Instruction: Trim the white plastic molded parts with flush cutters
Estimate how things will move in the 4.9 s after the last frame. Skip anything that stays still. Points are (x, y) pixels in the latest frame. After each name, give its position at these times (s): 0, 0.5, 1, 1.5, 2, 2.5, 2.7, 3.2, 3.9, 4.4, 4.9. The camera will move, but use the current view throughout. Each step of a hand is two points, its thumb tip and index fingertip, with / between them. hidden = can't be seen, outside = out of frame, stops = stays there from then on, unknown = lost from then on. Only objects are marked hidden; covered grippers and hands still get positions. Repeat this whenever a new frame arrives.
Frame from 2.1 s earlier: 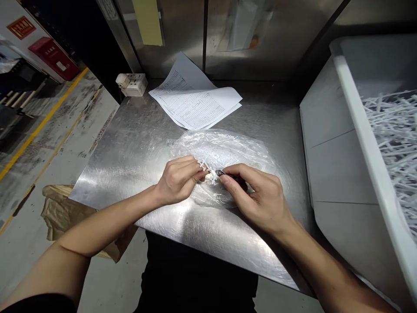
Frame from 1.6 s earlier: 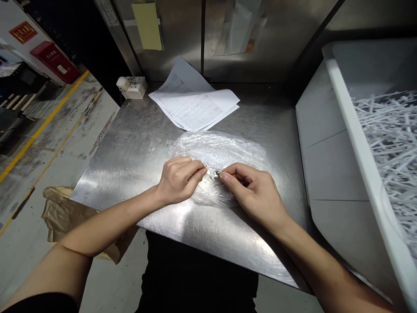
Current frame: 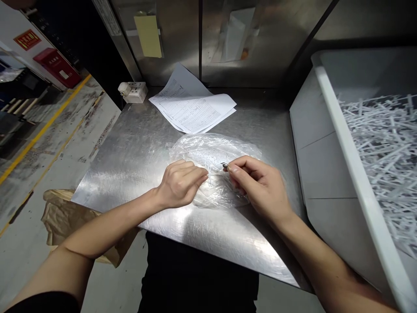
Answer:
small black flush cutters: (228, 168) (224, 172) (223, 173) (221, 174) (222, 175) (220, 178) (220, 178) (220, 178) (225, 171) (224, 174) (215, 174)
white plastic molded part: (210, 175) (214, 185) (215, 184) (216, 185) (216, 185) (217, 187) (217, 187) (217, 186) (205, 174) (207, 170) (198, 169)
left hand: (205, 176)/(206, 179) (210, 183)/(211, 184) (212, 185)/(207, 189) (213, 186)/(207, 191) (214, 184)/(206, 191) (213, 184)/(204, 192) (212, 186)/(204, 193) (211, 186)/(203, 195) (203, 174)/(208, 176) (204, 168)/(199, 180) (203, 171)/(194, 183)
right hand: (226, 165)/(227, 176) (224, 171)/(224, 180) (221, 172)/(222, 180) (220, 176)/(220, 180) (220, 173)/(222, 183) (219, 177)/(219, 184) (219, 178)/(219, 184) (218, 178)/(218, 185) (225, 170)/(224, 176) (222, 173)/(219, 176) (217, 174)/(216, 181)

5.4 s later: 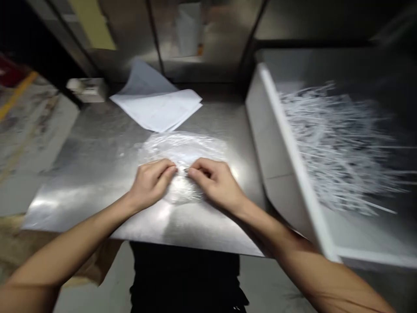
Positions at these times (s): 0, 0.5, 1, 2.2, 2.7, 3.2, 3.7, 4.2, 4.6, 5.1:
small black flush cutters: (190, 172) (186, 174) (186, 175) hidden hidden (185, 163) (186, 163) (200, 164) (195, 160) (191, 163)
white plastic molded part: (180, 170) (174, 168) (173, 169) (48, 226) hidden hidden hidden hidden hidden hidden
white plastic molded part: hidden hidden hidden hidden hidden hidden hidden outside (179, 168) (180, 176)
left hand: (174, 168)/(173, 176) (170, 167)/(169, 177) (171, 169)/(171, 175) (44, 236)/(47, 236) outside unknown

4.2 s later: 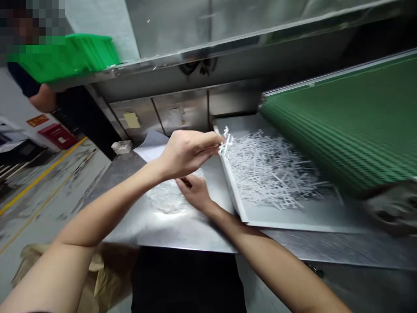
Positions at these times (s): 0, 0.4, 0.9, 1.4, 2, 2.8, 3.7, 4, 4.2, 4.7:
small black flush cutters: (185, 181) (182, 179) (180, 181) (179, 185) stops
white plastic molded part: (225, 143) (171, 182) (175, 193) (178, 196) (179, 196) (180, 196) (179, 196) (179, 196) (178, 196) (182, 196)
left hand: (219, 147)/(223, 147) (168, 181)/(171, 181) (171, 190)/(169, 197) (171, 192)/(173, 197) (174, 193)/(174, 199) (176, 193)/(175, 199) (174, 194)/(174, 200) (173, 193)/(173, 202) (171, 194)/(171, 202) (177, 195)/(175, 200)
right hand: (178, 179)/(179, 185) (181, 178)/(182, 182) (180, 181)/(180, 184) (178, 185)/(178, 187) (178, 186)/(177, 187) (178, 185)/(181, 192) (176, 188)/(177, 190) (176, 188)/(176, 189) (176, 189)/(176, 190) (177, 184)/(180, 191)

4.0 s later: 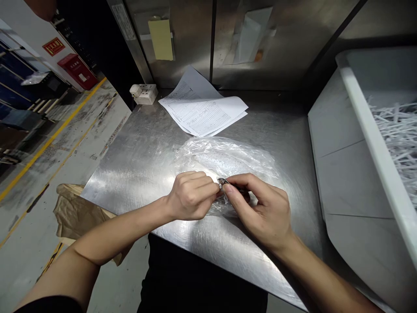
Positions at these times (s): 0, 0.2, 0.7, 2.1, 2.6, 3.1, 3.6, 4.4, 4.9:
small black flush cutters: (228, 183) (228, 185) (228, 181) (229, 181) (228, 181) (230, 182) (228, 187) (225, 185) (235, 173)
white plastic molded part: (222, 190) (221, 190) (226, 190) (213, 177) (215, 176) (215, 176) (213, 178) (216, 179) (222, 189)
left hand: (215, 188)/(212, 199) (213, 188)/(210, 199) (221, 190)/(215, 195) (212, 176)/(207, 186) (211, 176)/(210, 180) (211, 175)/(208, 181) (211, 176)/(206, 185) (211, 178)/(208, 186) (218, 186)/(214, 192)
right hand: (226, 184)/(226, 186) (226, 187)/(225, 188) (227, 176)/(228, 187) (228, 181)/(227, 185) (225, 179)/(226, 188) (230, 181)/(229, 187) (226, 187)/(225, 190) (223, 179)/(227, 192) (237, 172)/(235, 178)

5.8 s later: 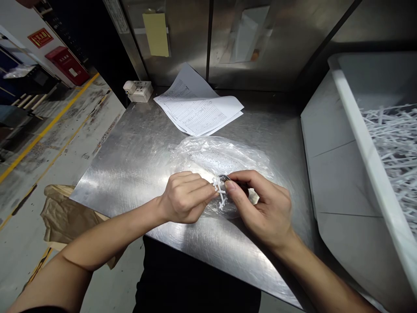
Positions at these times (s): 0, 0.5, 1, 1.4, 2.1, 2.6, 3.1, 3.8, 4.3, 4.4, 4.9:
small black flush cutters: (230, 181) (230, 180) (224, 180) (228, 179) (225, 184) (226, 188) (227, 190) (226, 179) (231, 180) (231, 181) (229, 182)
white plastic molded part: (220, 192) (221, 192) (221, 190) (221, 190) (220, 192) (216, 188) (216, 189) (221, 190) (208, 176) stops
left hand: (216, 192)/(208, 199) (214, 192)/(211, 201) (217, 191)/(210, 198) (216, 190)/(208, 199) (212, 192)/(208, 201) (209, 191)/(206, 201) (206, 190)/(206, 201) (215, 189)/(211, 194) (209, 177)/(211, 184) (209, 178)/(211, 186) (211, 176)/(208, 188)
right hand: (228, 181)/(227, 184) (228, 183)/(225, 183) (222, 176)/(223, 186) (228, 178)/(227, 186) (223, 185)/(223, 188) (223, 189)/(224, 190) (224, 191)/(224, 191) (224, 174)/(228, 186) (231, 181)/(229, 182) (230, 182)/(228, 183) (227, 185)/(222, 184)

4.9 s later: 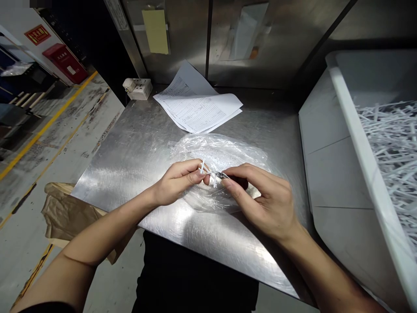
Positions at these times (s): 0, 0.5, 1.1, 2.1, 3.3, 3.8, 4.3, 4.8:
small black flush cutters: (227, 177) (225, 176) (221, 178) (222, 181) (238, 168) (229, 170) (223, 173) (218, 178)
white plastic molded part: (209, 172) (210, 172) (211, 174) (208, 173) (205, 166) (77, 220) hidden hidden
left hand: (210, 171)/(207, 183) (210, 172)/(207, 183) (205, 172)/(203, 178) (204, 171)/(201, 180) (202, 173)/(202, 172) (77, 216)/(77, 218) (129, 157)/(131, 155) (152, 151)/(153, 149)
right hand: (225, 180)/(221, 180) (224, 177)/(221, 179) (219, 174)/(222, 186) (219, 181)/(219, 184) (236, 169)/(239, 171) unknown

